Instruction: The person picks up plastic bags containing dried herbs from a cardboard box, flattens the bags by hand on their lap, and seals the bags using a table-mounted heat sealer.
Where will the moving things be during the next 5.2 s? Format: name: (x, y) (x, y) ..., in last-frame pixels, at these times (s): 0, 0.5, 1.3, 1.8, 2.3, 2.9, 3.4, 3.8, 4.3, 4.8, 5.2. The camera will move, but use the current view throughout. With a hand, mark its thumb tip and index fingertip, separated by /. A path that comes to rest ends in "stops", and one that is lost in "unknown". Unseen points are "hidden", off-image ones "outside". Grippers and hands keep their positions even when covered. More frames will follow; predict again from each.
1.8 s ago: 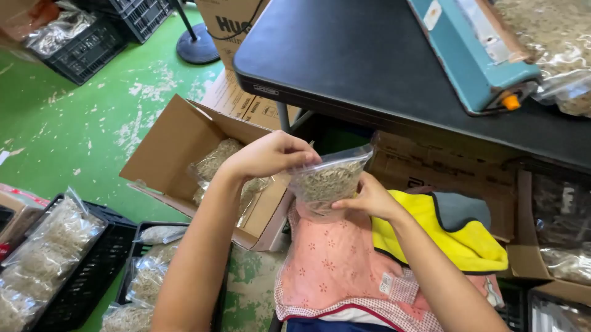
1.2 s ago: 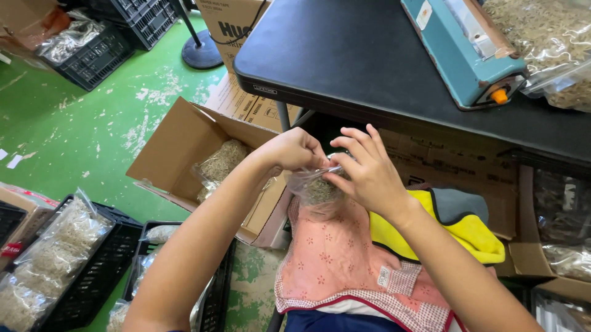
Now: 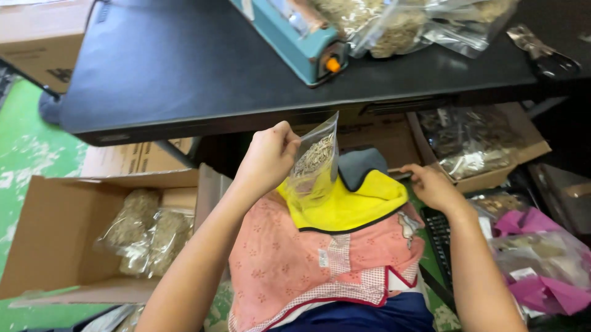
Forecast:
clear zip bag of dried herbs: (314, 161) (280, 167) (211, 174) (207, 219) (199, 211) (246, 189) (209, 225) (205, 218) (204, 217) (213, 212) (219, 213)
yellow and grey cloth: (351, 194) (346, 194) (252, 209) (251, 205) (268, 206) (258, 243) (262, 206) (261, 205) (282, 204) (287, 200) (292, 197)
left hand: (296, 144)/(294, 149) (262, 152)/(258, 155) (189, 169)/(192, 171) (197, 202)/(192, 201) (160, 193)/(159, 190) (253, 162)/(252, 155) (205, 202)/(203, 190) (197, 199)/(195, 193) (162, 208)/(162, 205) (170, 208)/(172, 205) (178, 207)/(179, 204)
right hand: (415, 187)/(401, 172) (367, 167)/(364, 169) (217, 215)/(200, 199) (198, 201)/(183, 183) (228, 192)/(215, 173) (209, 268)/(209, 266) (211, 192)/(198, 182) (202, 196)/(193, 175) (260, 187)/(236, 172) (255, 163)/(233, 173) (276, 167)/(245, 167)

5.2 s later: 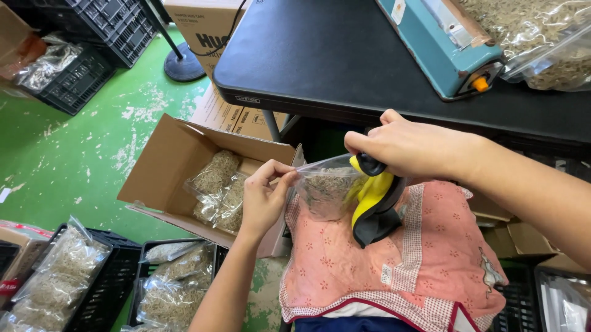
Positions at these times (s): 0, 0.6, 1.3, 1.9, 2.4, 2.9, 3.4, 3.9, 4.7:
clear zip bag of dried herbs: (326, 188) (340, 184) (338, 184) (329, 196) (315, 231) (319, 227) (321, 241) (317, 222) (329, 225)
yellow and grey cloth: (374, 201) (425, 225) stops
left hand: (294, 171)/(295, 169) (301, 170)/(302, 171) (345, 185)/(340, 160) (327, 165)/(326, 158) (322, 193)/(312, 192) (333, 252)/(337, 209) (346, 255)/(334, 233) (338, 254)/(326, 229) (347, 253)/(346, 206)
right hand: (392, 164)/(363, 155) (410, 187)/(394, 144) (355, 183)/(348, 159) (337, 166)/(339, 163) (333, 196)/(338, 196) (350, 189)/(349, 181) (291, 228)/(294, 228) (291, 234)/(302, 228) (368, 210)/(364, 205)

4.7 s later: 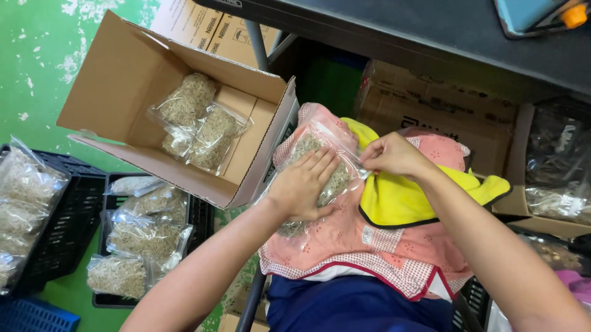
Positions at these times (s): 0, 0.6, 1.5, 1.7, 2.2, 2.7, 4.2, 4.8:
clear zip bag of dried herbs: (316, 180) (327, 177) (329, 180) (326, 178) (337, 180) (443, 42) outside outside
teal heat sealer: (540, 15) (540, 15) (540, 15) (540, 15) (540, 15) (540, 15) outside outside
left hand: (333, 213)/(338, 161) (339, 212)/(344, 160) (346, 211)/(350, 158) (346, 212)/(349, 158) (340, 171)/(333, 135) (322, 33)/(336, 5) outside outside
right hand: (363, 168)/(359, 161) (351, 155)/(355, 155) (317, 130)/(327, 126) (305, 123)/(313, 120) (348, 151)/(343, 144) outside outside outside

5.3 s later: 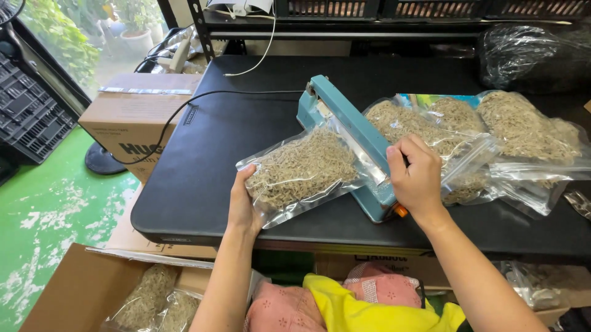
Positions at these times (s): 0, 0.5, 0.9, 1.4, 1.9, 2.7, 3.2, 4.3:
clear zip bag of dried herbs: (303, 172) (302, 170) (303, 170) (305, 201) (467, 217) outside stops
clear zip bag of dried herbs: (180, 312) (180, 312) (180, 312) (180, 312) (180, 312) (180, 312) (180, 312) (189, 299)
left hand: (254, 161)/(272, 161) (254, 161)/(272, 161) (254, 160)/(270, 160) (240, 204)/(261, 185) (408, 225)/(412, 204) (433, 248)/(437, 230) (171, 307)/(178, 313) (170, 321)/(175, 325)
right hand: (391, 146)/(393, 164) (391, 145)/(393, 163) (390, 146)/(393, 162) (409, 152)/(431, 115) (531, 235)/(527, 251) (447, 248)/(429, 256) (201, 319)/(193, 312) outside/(175, 315)

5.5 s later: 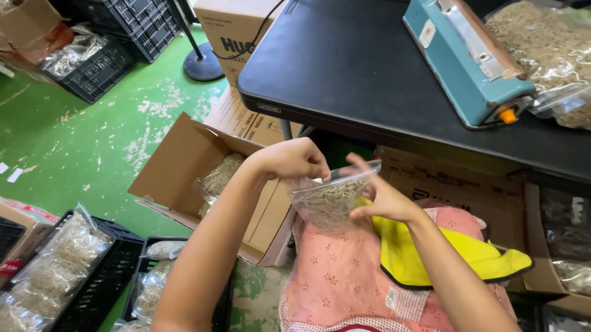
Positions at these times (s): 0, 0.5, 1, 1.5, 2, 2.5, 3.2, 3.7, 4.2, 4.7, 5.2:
clear zip bag of dried herbs: (332, 197) (329, 205) (333, 196) (323, 194) (372, 190) (464, 210) (353, 207) (329, 209) (329, 212) (325, 208) (316, 204)
yellow and grey cloth: (443, 254) (443, 254) (443, 254) (443, 254) (443, 254) (413, 257) (392, 198) (366, 190) (371, 205) (378, 208) (375, 237)
left hand: (324, 175)/(328, 179) (331, 175)/(331, 177) (321, 149)/(318, 156) (312, 159)/(306, 166) (358, 165)/(352, 170) (446, 184)/(439, 189) (355, 169)/(349, 176) (309, 155)/(311, 164) (314, 184)/(317, 177) (318, 178)/(319, 176) (311, 145)/(311, 145)
right hand: (349, 220)/(351, 154) (332, 189)/(345, 180) (339, 197)/(353, 190) (332, 204)/(344, 195) (432, 211)/(433, 192) (525, 253)/(526, 273) (389, 233)/(399, 221) (319, 195)/(324, 185) (320, 187)/(315, 166) (322, 187)/(302, 160) (334, 223)/(320, 208)

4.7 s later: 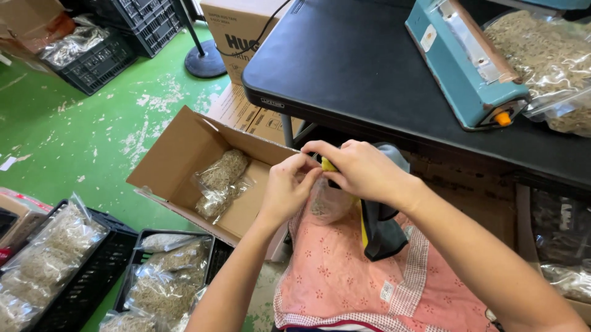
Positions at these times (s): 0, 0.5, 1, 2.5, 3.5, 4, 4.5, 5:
clear zip bag of dried herbs: (328, 196) (319, 192) (363, 178) (332, 200) (344, 196) (342, 198) (332, 216) (325, 233)
yellow and grey cloth: (377, 203) (373, 230) (358, 239) (385, 226) (420, 235) (434, 241) stops
left hand: (321, 168)/(322, 166) (315, 136)/(315, 137) (374, 156)/(381, 154) (304, 167)/(303, 165) (309, 169)/(309, 168) (350, 187)/(350, 177) (338, 169)/(337, 168) (348, 231)/(349, 210)
right hand: (325, 176)/(307, 148) (336, 210)/(324, 194) (322, 214)/(305, 209) (382, 193)/(357, 179) (507, 244)/(462, 213) (353, 183)/(354, 172) (352, 175)/(354, 170) (348, 207)/(349, 213)

